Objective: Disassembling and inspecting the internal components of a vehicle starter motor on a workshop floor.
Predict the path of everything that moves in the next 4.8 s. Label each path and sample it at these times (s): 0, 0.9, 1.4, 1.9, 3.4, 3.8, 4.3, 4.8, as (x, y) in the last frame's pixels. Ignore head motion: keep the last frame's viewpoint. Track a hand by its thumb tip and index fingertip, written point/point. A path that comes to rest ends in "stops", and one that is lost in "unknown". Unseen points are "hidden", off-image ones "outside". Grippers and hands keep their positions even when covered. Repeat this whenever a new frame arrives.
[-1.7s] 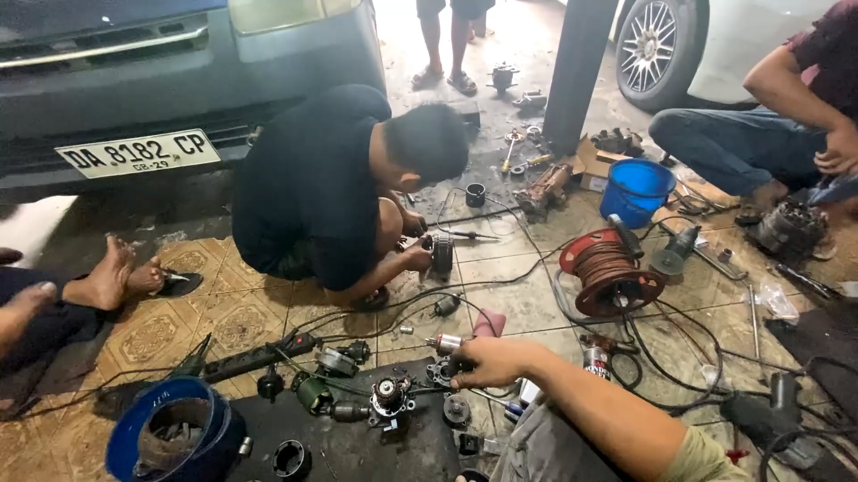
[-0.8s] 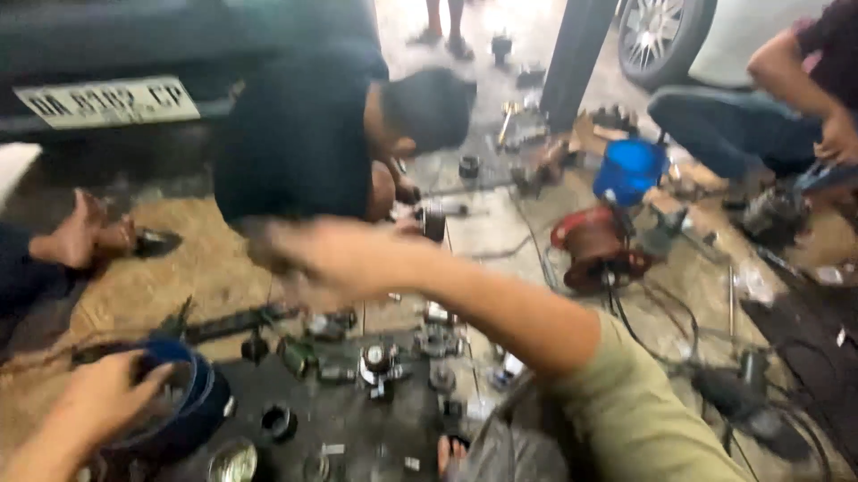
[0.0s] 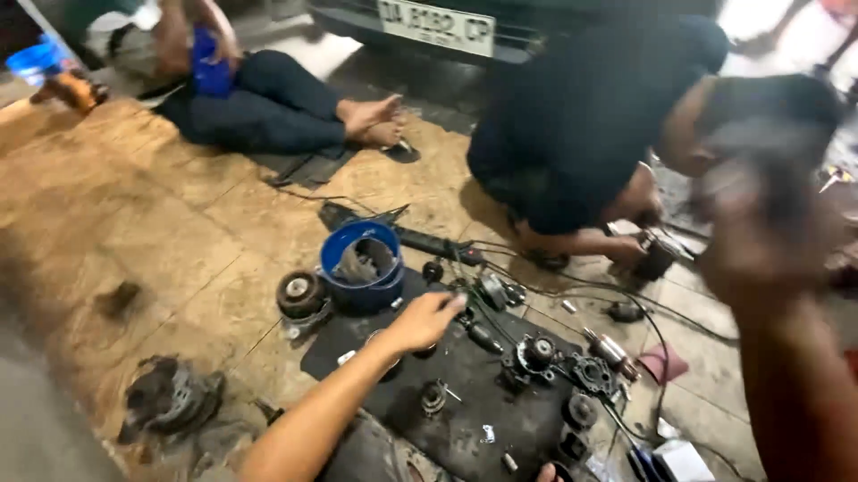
small dark metal motor part: hidden (555, 295) (541, 296) (533, 293) (545, 323) (544, 324) hidden hidden
left hand: (463, 293)/(459, 305) (536, 265)/(541, 255) (567, 301)/(574, 303) (552, 299)/(551, 307) (564, 321)/(564, 321) (564, 330)/(565, 326) (488, 314)/(495, 318) (473, 316)/(475, 319)
right hand: (630, 209)/(614, 189) (550, 305)/(556, 294) (574, 310)/(575, 290) (588, 294)/(586, 289) (581, 332)/(584, 305) (580, 332)/(573, 319) (506, 114)/(470, 35) (508, 136)/(469, 75)

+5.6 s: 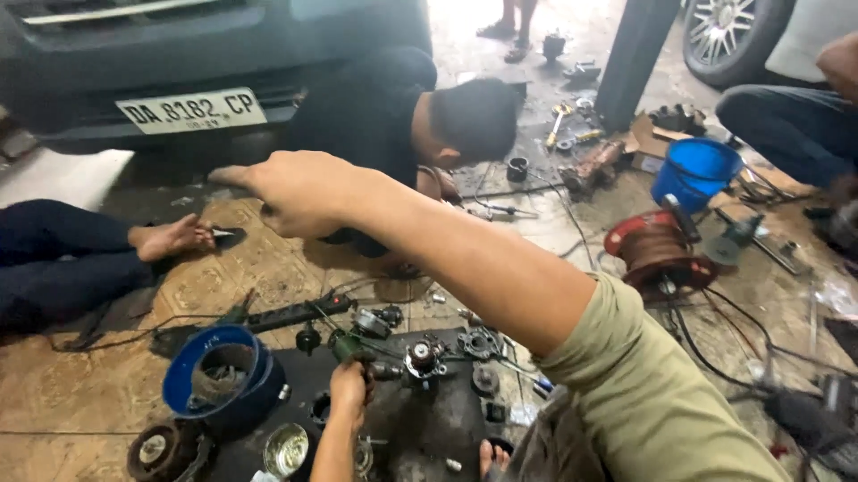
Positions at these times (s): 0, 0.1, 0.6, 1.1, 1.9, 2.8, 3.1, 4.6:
right hand: (276, 206)/(211, 174) (300, 229)/(245, 207) (283, 251)/(243, 230) (309, 190)/(263, 156) (658, 44)/(671, 56) (681, 74)/(681, 19) (668, 81)/(674, 30) (500, 295)/(492, 300)

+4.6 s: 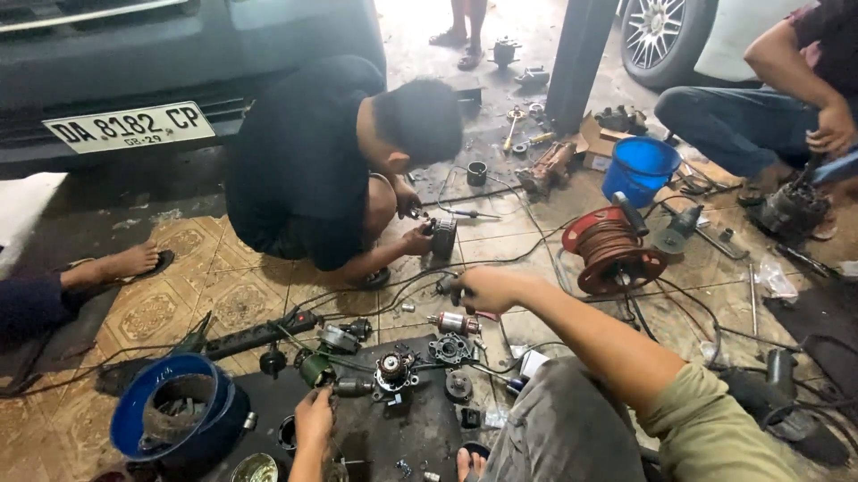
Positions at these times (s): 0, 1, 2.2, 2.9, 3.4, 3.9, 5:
small dark metal motor part: hidden hidden hidden hidden (252, 378) (233, 395) (215, 408)
left hand: (325, 385)/(336, 391) (328, 389)/(338, 395) (331, 394)/(339, 405) (312, 384)/(314, 391) (255, 383)/(250, 381) (247, 394)/(240, 396) (235, 402)/(232, 406)
right hand: (463, 297)/(456, 303) (473, 320)/(466, 325) (477, 312)/(472, 317) (465, 267)/(454, 266) (437, 279)/(432, 274) (328, 134)/(308, 86) (87, 256)/outside

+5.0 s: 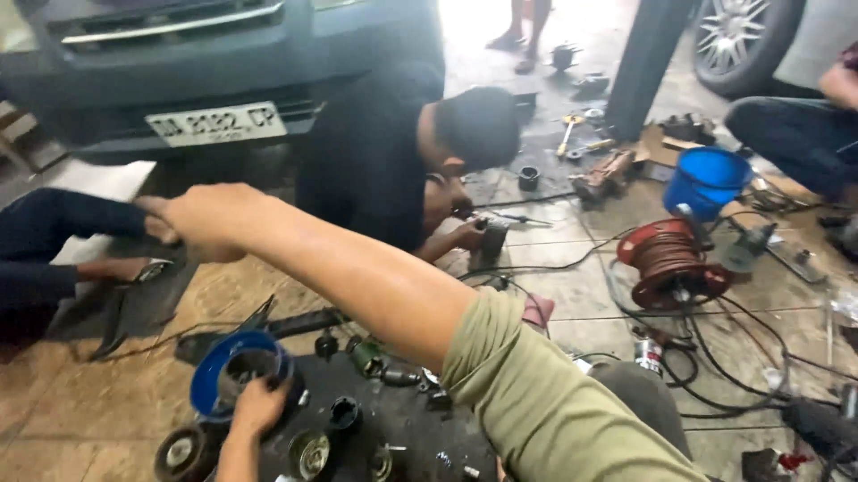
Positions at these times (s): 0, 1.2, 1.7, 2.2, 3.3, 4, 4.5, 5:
small dark metal motor part: (273, 382) hidden hidden (278, 395) (272, 399) (288, 388) (263, 408) (267, 405)
right hand: (195, 237)/(130, 196) (430, 428)/(426, 420) (441, 412)/(443, 401) (426, 341)/(429, 339) (397, 274)/(394, 274) outside unknown

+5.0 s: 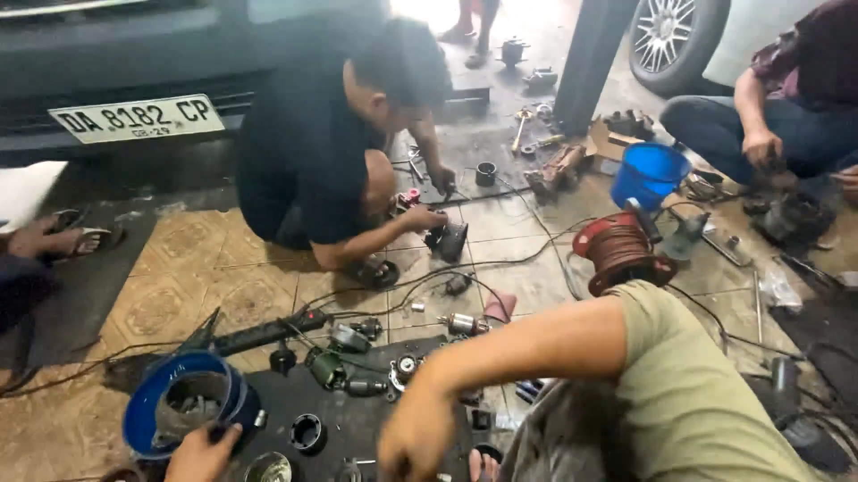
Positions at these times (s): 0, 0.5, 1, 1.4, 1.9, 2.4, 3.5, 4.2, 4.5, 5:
thin dark metal hand tool: hidden hidden hidden hidden hidden hidden hidden (434, 348) (429, 342) (491, 337)
right hand: (431, 476)/(432, 467) (351, 145)/(349, 62) (511, 45)/(504, 37) (443, 416)/(445, 410) (328, 139)/(322, 137) (569, 114)/(561, 105) (429, 344)/(427, 336) (430, 344)/(429, 341) (418, 344)/(419, 342) (470, 348)/(469, 344)

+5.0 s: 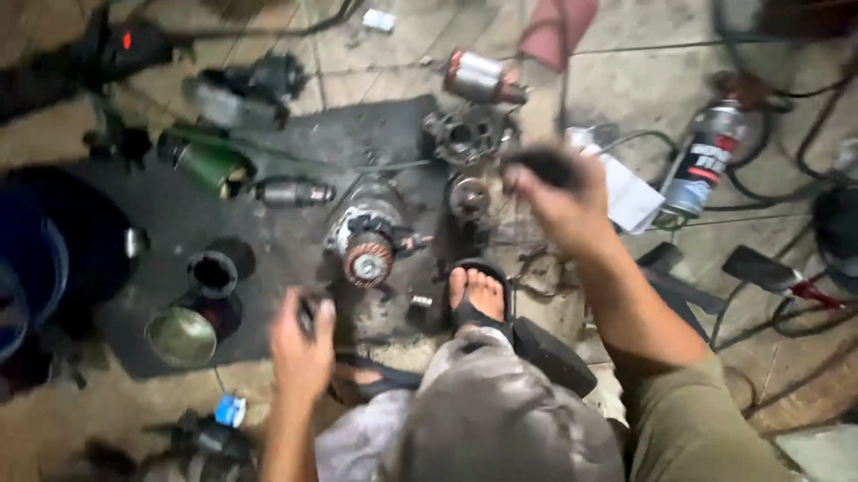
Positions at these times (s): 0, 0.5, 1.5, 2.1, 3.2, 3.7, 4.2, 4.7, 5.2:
thin dark metal hand tool: (543, 166) (502, 298) (542, 254) (441, 207) (374, 239) (393, 243) (484, 176) (567, 237) hidden
left hand: (340, 310)/(322, 289) (399, 285)/(411, 306) (468, 255)/(479, 269) (406, 279)/(350, 274) (398, 262)/(339, 244) (396, 261)/(337, 242) (385, 266)/(332, 230) (338, 287)/(306, 224) (399, 331)/(416, 260)
right hand: (495, 183)/(493, 171) (496, 310)/(494, 292) (545, 265)/(543, 237) (414, 222)/(409, 214) (385, 243)/(377, 239) (388, 249)/(377, 242) (449, 196)/(443, 182) (551, 260)/(573, 224) (421, 322)/(412, 301)

